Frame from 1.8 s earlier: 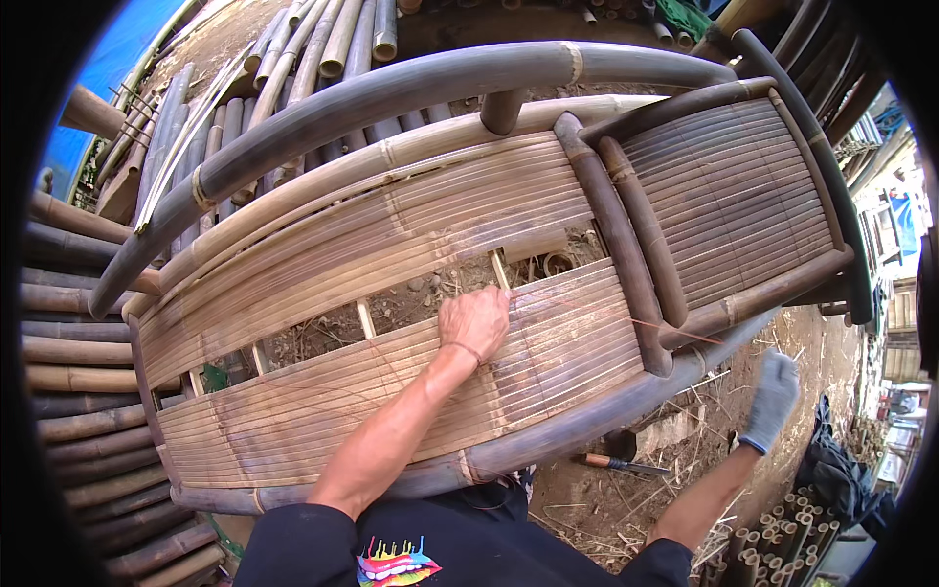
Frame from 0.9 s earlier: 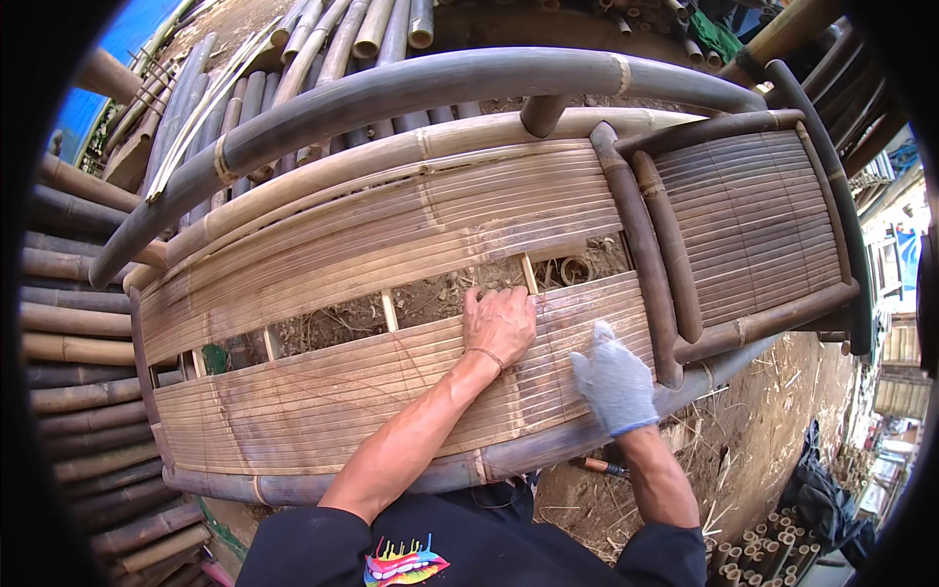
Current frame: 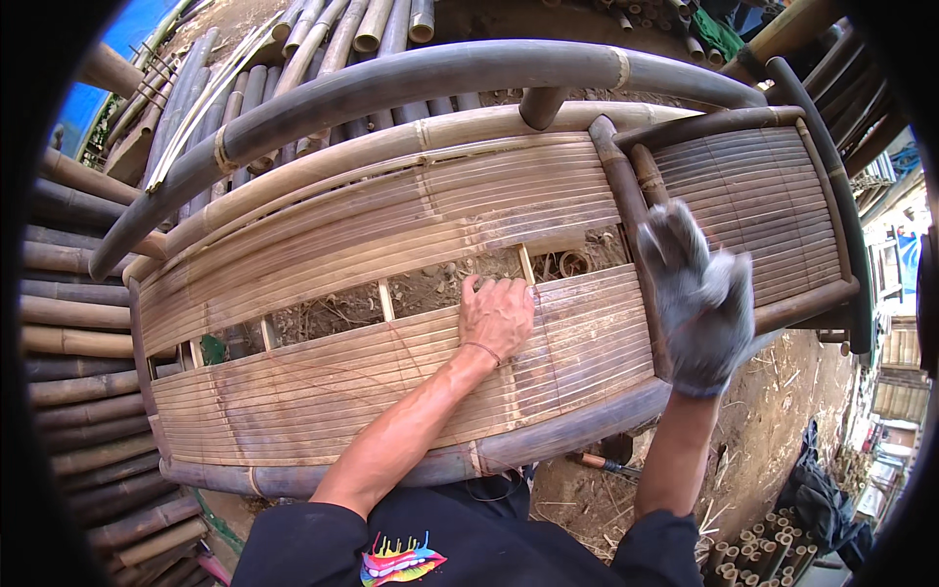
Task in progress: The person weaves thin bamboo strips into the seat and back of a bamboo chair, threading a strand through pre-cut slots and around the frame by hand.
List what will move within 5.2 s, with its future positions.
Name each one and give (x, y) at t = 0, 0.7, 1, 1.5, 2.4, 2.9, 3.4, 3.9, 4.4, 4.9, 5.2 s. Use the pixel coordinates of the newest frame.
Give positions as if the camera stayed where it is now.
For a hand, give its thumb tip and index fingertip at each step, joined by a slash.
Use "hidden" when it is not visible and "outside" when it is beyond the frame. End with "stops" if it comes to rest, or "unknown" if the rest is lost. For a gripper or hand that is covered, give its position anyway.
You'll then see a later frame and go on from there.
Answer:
thin reddish binding strand: (565, 330) (549, 339) (577, 340) (544, 310) (590, 290) (543, 262) (525, 262) (641, 324) (552, 308) (579, 317) (584, 329)
long thin bamboo slat: (411, 269) (411, 269) (411, 269) (351, 284) (402, 308) (406, 311) (407, 312) (411, 310) (416, 306) (410, 306) (408, 307)
left hand: (526, 293)/(521, 292) (529, 297)/(521, 299) (525, 295)/(519, 293) (396, 276)/(394, 275) (532, 322)/(538, 266) (491, 273)/(497, 265) (523, 263)/(517, 268) (528, 279)/(509, 299) (529, 280)/(520, 287) (525, 286)/(516, 288) (523, 288)/(513, 288)
right hand: (721, 262)/(695, 280) (560, 401)/(560, 390) (617, 399)/(619, 393) (544, 243)/(544, 231) (696, 304)/(680, 298) (598, 235)/(601, 241) (533, 274)/(532, 260) (753, 359)/(762, 352) (545, 323)/(557, 320) (610, 334)/(618, 339) (604, 373)/(612, 385)

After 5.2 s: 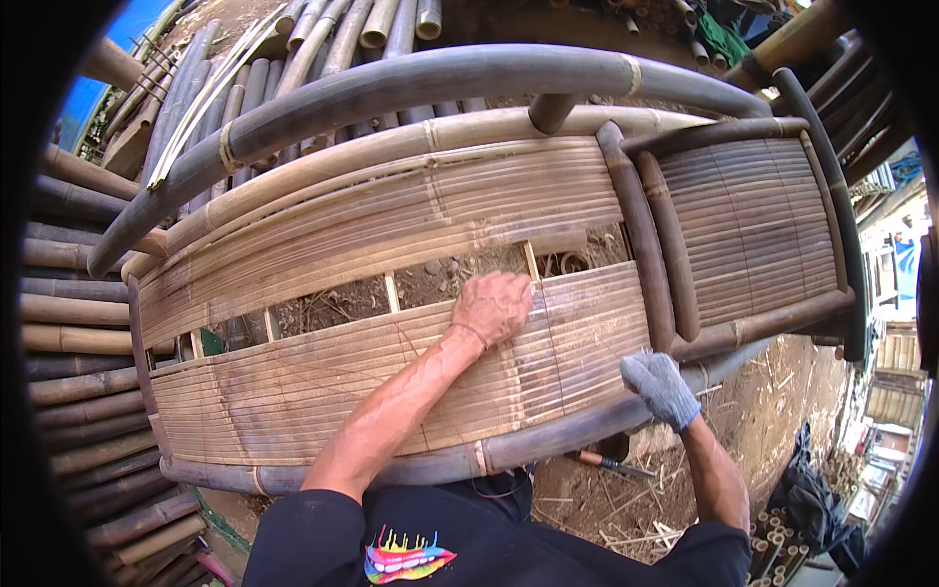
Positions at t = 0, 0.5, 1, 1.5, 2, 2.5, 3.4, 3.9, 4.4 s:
thin reddish binding strand: (590, 332) (578, 312) stops
thin reddish binding strand: (411, 348) (423, 358) (432, 339) (409, 317) (402, 318) (448, 384) (427, 355) (451, 333) (451, 333)
thin reddish binding strand: (335, 376) (335, 376) (335, 376) (335, 376) (335, 376) (335, 376) (335, 376) (318, 387) (315, 409)
long thin bamboo slat: (418, 308) (283, 355) (283, 355) (283, 355) (283, 355) (283, 355) (337, 323) (346, 296) (346, 296)
left hand: (528, 289)/(518, 288) (433, 361)/(450, 360) (414, 325)/(415, 314) (396, 297)/(399, 285) (396, 306)/(402, 309) (522, 480)/(510, 472) (393, 308)/(387, 322) (355, 386)/(357, 376) (344, 394)/(333, 385)
right hand: (606, 375)/(614, 385) (687, 379)/(720, 361) (511, 356)/(509, 350) (416, 287)/(419, 284) (407, 331)/(407, 305) (479, 343)/(484, 360) (432, 388)/(457, 400) (721, 335)/(729, 325) (349, 405)/(341, 381)

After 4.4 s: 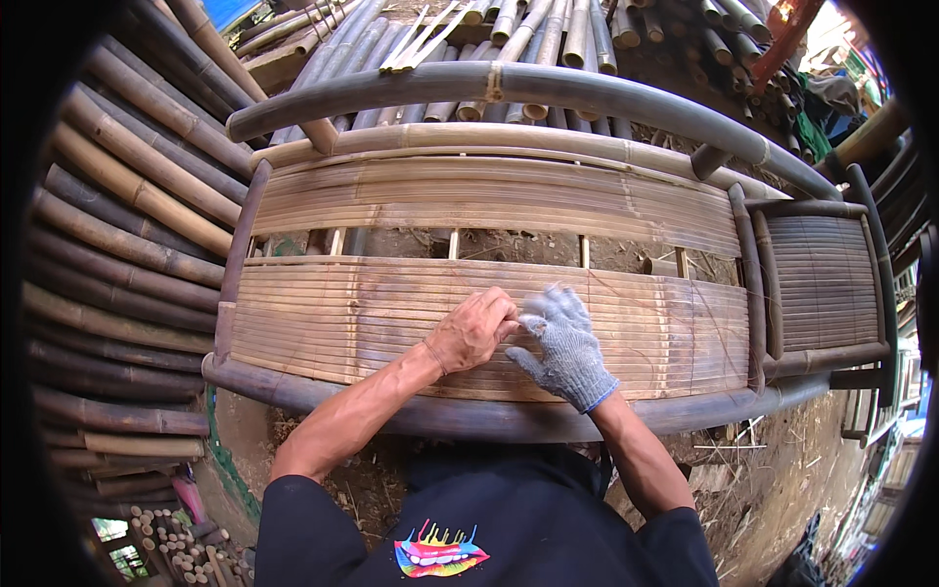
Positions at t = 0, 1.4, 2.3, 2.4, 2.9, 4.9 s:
thin reddish binding strand: (518, 320) (544, 294) (461, 291) (428, 278) (452, 279) (452, 279)
thin reddish binding strand: (320, 308) (320, 308) (320, 308) (320, 308) (315, 316) (345, 342)
long thin bamboo slat: (484, 263) (484, 263) (473, 272) (471, 272) (415, 265) (415, 265)
left hand: (516, 330)/(508, 320) (532, 339)/(532, 320) (457, 260)/(446, 279) (455, 262)/(446, 279) (341, 314)/(321, 304) (471, 536)/(474, 523)
right hand: (529, 337)/(532, 310) (760, 297)/(738, 289) (494, 317)/(525, 336) (476, 319)/(496, 341) (710, 316)/(731, 303) (325, 286)/(337, 288)

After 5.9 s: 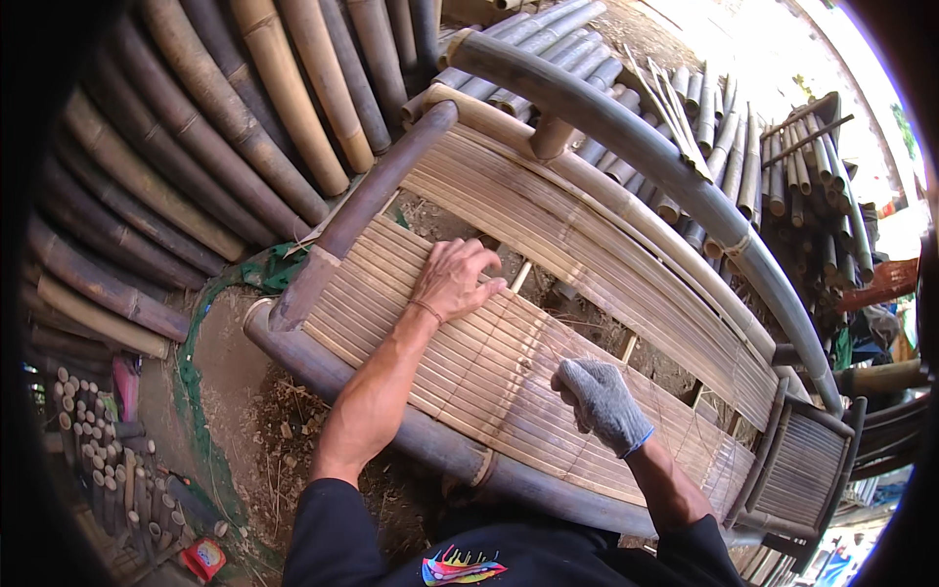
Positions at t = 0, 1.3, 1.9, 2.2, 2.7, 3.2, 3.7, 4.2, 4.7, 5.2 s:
thin reddish binding strand: (540, 338) (634, 354) (528, 286) (508, 288) (528, 293) (519, 286) (669, 380) (517, 386) (558, 255) (540, 330)
long thin bamboo slat: (619, 320) (619, 320) (646, 357) (641, 354) (641, 354) (641, 354) (641, 354) (641, 354) (619, 341) (614, 345)
left hand: (503, 284)/(495, 268) (559, 343)/(558, 310) (499, 264)/(500, 257) (492, 270)/(491, 270) (536, 279)/(532, 288) (511, 273)/(497, 278) (579, 343)/(564, 333) (550, 484)/(515, 484) (512, 269)/(497, 273) (513, 281)/(505, 282)
right hand: (567, 361)/(560, 388) (721, 394)/(725, 377) (574, 303)/(578, 315) (520, 283)/(517, 285) (552, 302)/(559, 293) (513, 337)/(525, 311) (823, 423)/(811, 430) (548, 281)/(524, 327) (667, 222)/(636, 216) (563, 356)/(566, 391)

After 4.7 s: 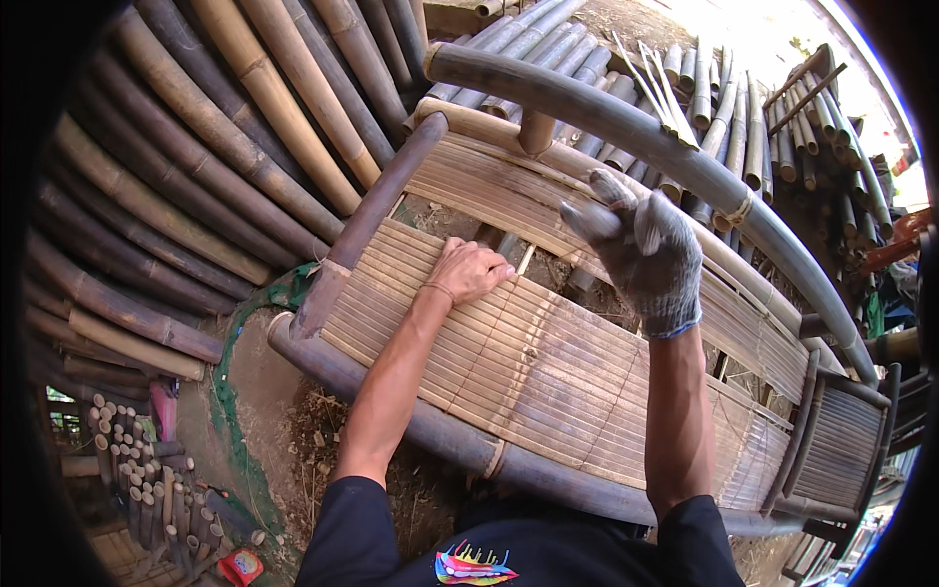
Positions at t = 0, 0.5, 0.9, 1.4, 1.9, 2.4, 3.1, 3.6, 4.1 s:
thin reddish binding strand: (635, 374) (635, 374) (635, 374) (658, 381) (661, 407) (714, 439) (609, 336) (639, 325) (675, 382)
thin reddish binding strand: (543, 247) (536, 322) (560, 345) (480, 328) stops
long thin bamboo slat: (628, 329) (622, 334) (623, 329) (643, 343) stops
left hand: (511, 268)/(500, 273) (514, 279)/(509, 282) (508, 254)/(496, 256) (637, 381)/(667, 354) (640, 411)/(658, 385) (706, 442)/(691, 436) (610, 329)/(601, 325) (632, 311)/(630, 319) (628, 321)/(627, 290)
right hand: (637, 196)/(606, 196) (560, 346)/(566, 381) (619, 414)/(608, 414) (701, 459)/(736, 435) (727, 566)/(724, 562) (697, 477)/(728, 399) (613, 332)/(609, 330) (634, 343)/(645, 319) (697, 421)/(685, 431)

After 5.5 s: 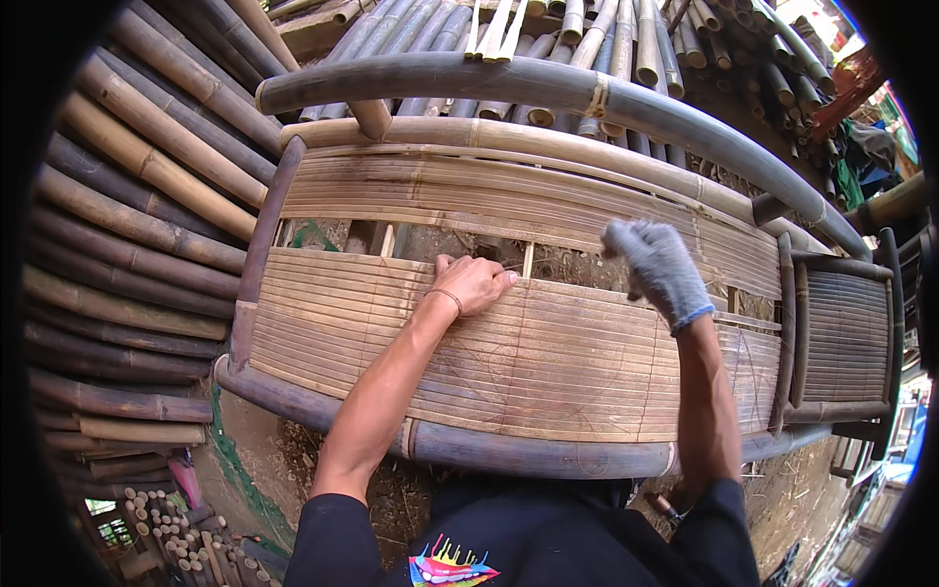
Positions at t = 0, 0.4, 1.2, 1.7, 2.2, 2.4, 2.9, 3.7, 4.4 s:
thin reddish binding strand: (660, 340) (660, 340) (702, 345) (752, 306) (632, 307) (650, 298) (777, 392) (727, 310) (698, 369)
thin reddish binding strand: (565, 266) (541, 317) (610, 366) stops
long thin bamboo slat: (527, 280) (519, 280) (635, 288) (635, 288) (635, 288) (635, 288) (635, 288) (583, 290) (608, 299)
left hand: (517, 274)/(498, 289) (512, 283)/(496, 292) (661, 329)/(660, 322) (627, 253)/(630, 253) (620, 289)/(618, 284) (626, 292)/(614, 294) (704, 383)/(712, 356) (641, 300)/(621, 309) (678, 314)/(687, 286)
right hand: (611, 232)/(603, 263) (562, 344)/(571, 365) (728, 394)/(759, 372) (799, 335)/(797, 332) (623, 300)/(617, 301) (649, 297)/(641, 291) (838, 461)/(829, 457) (749, 307)/(738, 313) (748, 428)/(737, 431)

